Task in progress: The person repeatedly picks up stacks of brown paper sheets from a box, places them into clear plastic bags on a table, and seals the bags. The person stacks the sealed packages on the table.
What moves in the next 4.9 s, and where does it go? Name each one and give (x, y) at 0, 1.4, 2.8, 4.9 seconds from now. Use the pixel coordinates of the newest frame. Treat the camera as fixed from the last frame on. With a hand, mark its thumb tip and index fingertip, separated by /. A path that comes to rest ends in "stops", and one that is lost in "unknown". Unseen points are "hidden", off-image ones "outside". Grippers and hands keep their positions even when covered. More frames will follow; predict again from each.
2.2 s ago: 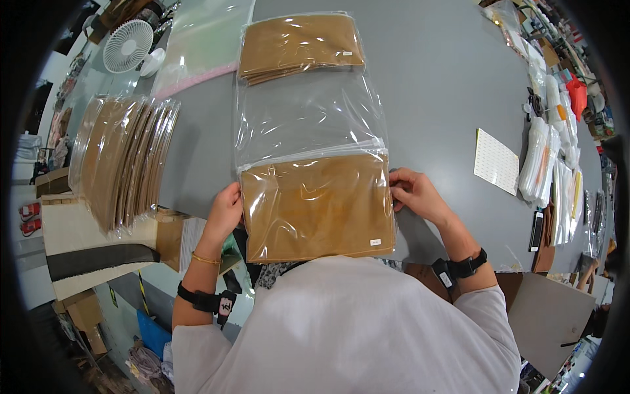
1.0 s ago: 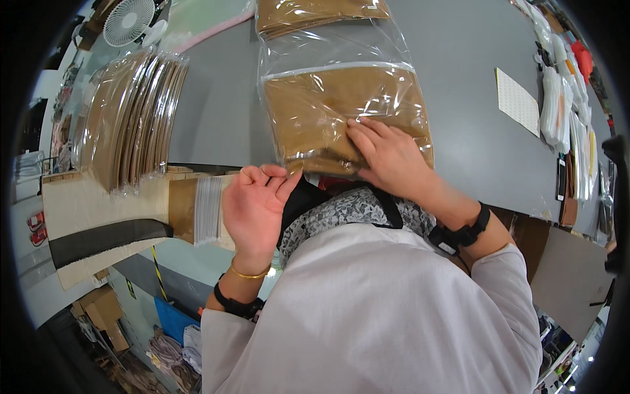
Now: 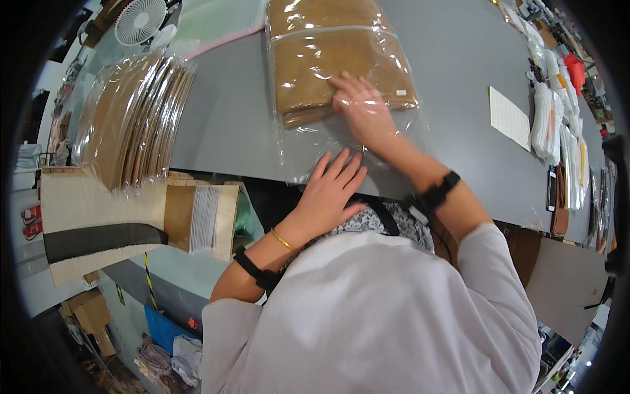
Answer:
stack of brown sheets in zip sleeves: (323, 14) (323, 14) (323, 14) (74, 121)
stack of brown sheets in zip sleeves: (341, 75) (341, 68) (341, 68) (141, 98)
clear plastic bag: (341, 74) (340, 77) (343, 78) (139, 88)
left hand: (362, 209)/(364, 170) (317, 148)/(306, 101) (289, 142)/(307, 123) (81, 160)/(87, 160)
right hand: (347, 109)/(339, 100) (436, 201)/(430, 193) (435, 124)/(416, 109) (133, 48)/(135, 42)

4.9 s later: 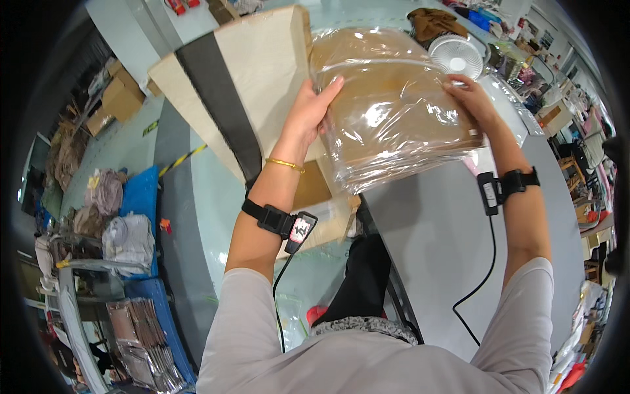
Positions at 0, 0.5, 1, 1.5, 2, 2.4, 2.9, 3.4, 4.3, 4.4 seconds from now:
stack of brown sheets in zip sleeves: (396, 108) hidden hidden hidden hidden hidden (356, 79) stops
clear plastic bag: (389, 89) hidden hidden hidden hidden hidden (350, 63) stops
stack of brown sheets in zip sleeves: hidden (293, 191) (297, 190) (294, 191) (290, 193) (293, 192) (324, 276) (473, 312) (473, 329) (476, 332)
clear plastic bag: hidden hidden hidden hidden hidden hidden hidden (517, 159) (523, 177) (528, 201)
left hand: (338, 77)/(328, 77) (298, 221)/(294, 200) (293, 201)/(285, 193) (293, 206)/(290, 195) (292, 206)/(289, 194) (289, 204)/(288, 195) (272, 276)/(284, 260) (457, 265)/(452, 264) (488, 200)/(488, 196) (492, 213)/(493, 210)
right hand: (446, 84)/(445, 78) (516, 214)/(514, 205) (489, 305)/(493, 293) (487, 306)/(492, 292) (488, 306)/(493, 293) (486, 304)/(490, 291) (361, 325)/(352, 276) (475, 334)/(477, 322) (471, 348)/(474, 340) (475, 351)/(479, 342)

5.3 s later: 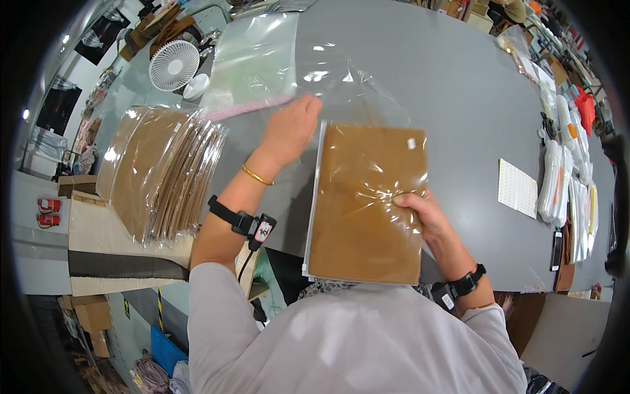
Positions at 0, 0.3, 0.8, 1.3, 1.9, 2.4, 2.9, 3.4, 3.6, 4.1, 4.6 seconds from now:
stack of brown sheets in zip sleeves: (367, 203) (386, 188) (387, 169) (391, 167) (377, 156) (379, 227) (377, 238) (377, 237) (376, 217) (388, 150) (381, 144)
clear plastic bag: (345, 94) (339, 105) (336, 114) (338, 115) (341, 110) (378, 132) (388, 145) (383, 182) (378, 163) (382, 111) (375, 110)
left hand: (312, 118)/(313, 112) (325, 173)/(330, 165) (306, 163)/(300, 164) (322, 165)/(316, 165) (319, 151)/(314, 154) (313, 190)/(309, 191) (302, 216)/(300, 199) (297, 271)/(294, 258) (294, 251)/(293, 238) (348, 218)/(351, 203) (371, 223)/(366, 194)
right hand: (398, 197)/(391, 184) (410, 185)/(405, 178) (415, 163)/(403, 159) (357, 203)/(367, 159) (357, 147)/(356, 133) (443, 207)/(431, 192) (443, 227)/(436, 224) (438, 288)/(438, 289) (440, 260)/(437, 265) (387, 199)/(383, 185) (387, 175)/(382, 151)

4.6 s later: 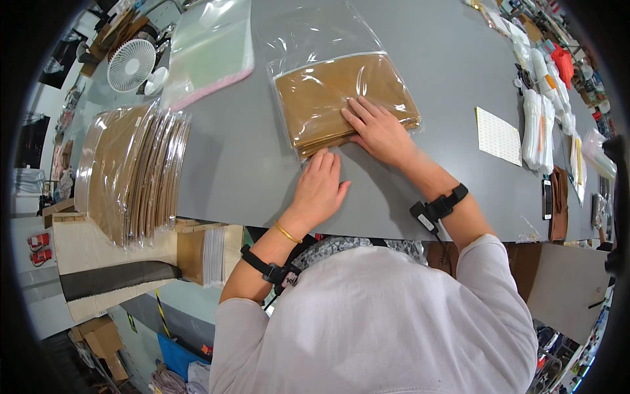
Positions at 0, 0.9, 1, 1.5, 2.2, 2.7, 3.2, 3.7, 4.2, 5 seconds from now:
stack of brown sheets in zip sleeves: (345, 101) (323, 69) (315, 54) (304, 39) (309, 43) stops
clear plastic bag: (333, 67) (327, 83) (322, 77) (320, 78) (321, 85) (347, 101) stops
stack of brown sheets in zip sleeves: hidden hidden hidden hidden (182, 251) (182, 251) (182, 249) (179, 251) (174, 253) (286, 313)
left hand: (347, 185)/(337, 156) (368, 214)/(367, 185) (370, 217)/(369, 187) (371, 205)/(366, 186) (324, 215)/(322, 206) (217, 253)/(200, 248) (211, 245)/(202, 243) (215, 246)/(205, 244) (197, 251)/(191, 249) (247, 294)/(279, 287)
right hand: (357, 134)/(348, 110) (334, 90)/(313, 70) (322, 72)/(304, 53) (325, 77)/(325, 53) (356, 127)/(339, 103) (454, 153)/(450, 142) (462, 151)/(459, 136) (464, 154)/(461, 139) (436, 163)/(433, 151) (293, 209)/(282, 193)

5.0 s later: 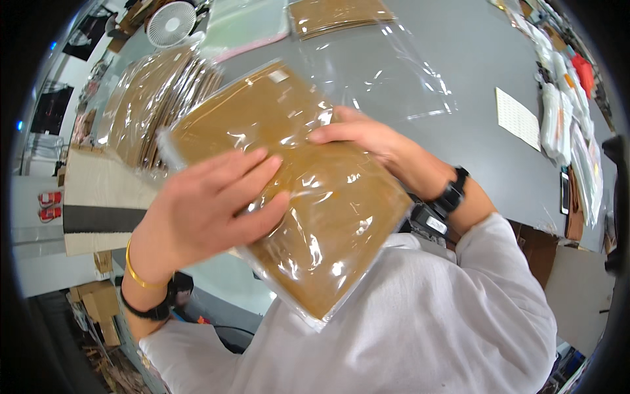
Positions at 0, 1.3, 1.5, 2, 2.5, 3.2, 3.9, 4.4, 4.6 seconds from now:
clear plastic bag: (372, 57) (363, 57) (361, 53) (366, 59) (370, 58) (371, 69) (365, 64) stops
stack of brown sheets in zip sleeves: (290, 187) (425, 137) (429, 124) (427, 113) (400, 107) (394, 108) (377, 95) (360, 57) (360, 59)
left hand: (250, 208)/(287, 194) (340, 105)/(333, 108) (354, 110)/(348, 113) (357, 107)/(353, 112) (343, 120)/(337, 119) (399, 182)/(400, 153) (396, 181)/(391, 145) (390, 182)/(391, 149) (386, 179)/(393, 150)
right hand: (313, 129)/(304, 125) (460, 137)/(448, 134) (465, 128)/(449, 123) (388, 156)/(387, 115) (405, 149)/(404, 101) (422, 134)/(412, 107) (396, 120)/(383, 99) (384, 81)/(362, 55) (371, 104)/(348, 81)

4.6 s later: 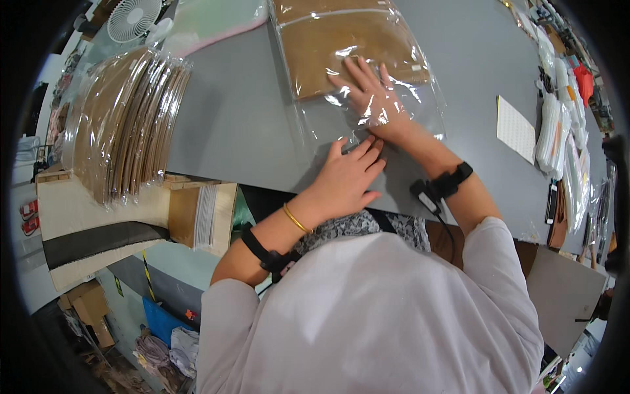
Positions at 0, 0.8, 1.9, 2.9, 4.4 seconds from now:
stack of brown sheets in zip sleeves: (330, 7) (330, 7) (351, 8) (54, 124) hidden
clear plastic bag: (354, 61) (365, 66) (353, 51) (64, 145) hidden
stack of brown sheets in zip sleeves: (352, 53) (358, 53) (357, 74) (96, 126) hidden
stack of brown sheets in zip sleeves: hidden hidden hidden (150, 227) (181, 205)
left hand: (375, 192)/(384, 161) (327, 105)/(336, 78) (278, 85)/(254, 75) (59, 154)/(65, 158) (200, 210)/(196, 208)
right hand: (361, 104)/(336, 78) (446, 186)/(444, 183) (431, 78)/(441, 70) (106, 43)/(120, 29) (340, 89)/(341, 86)

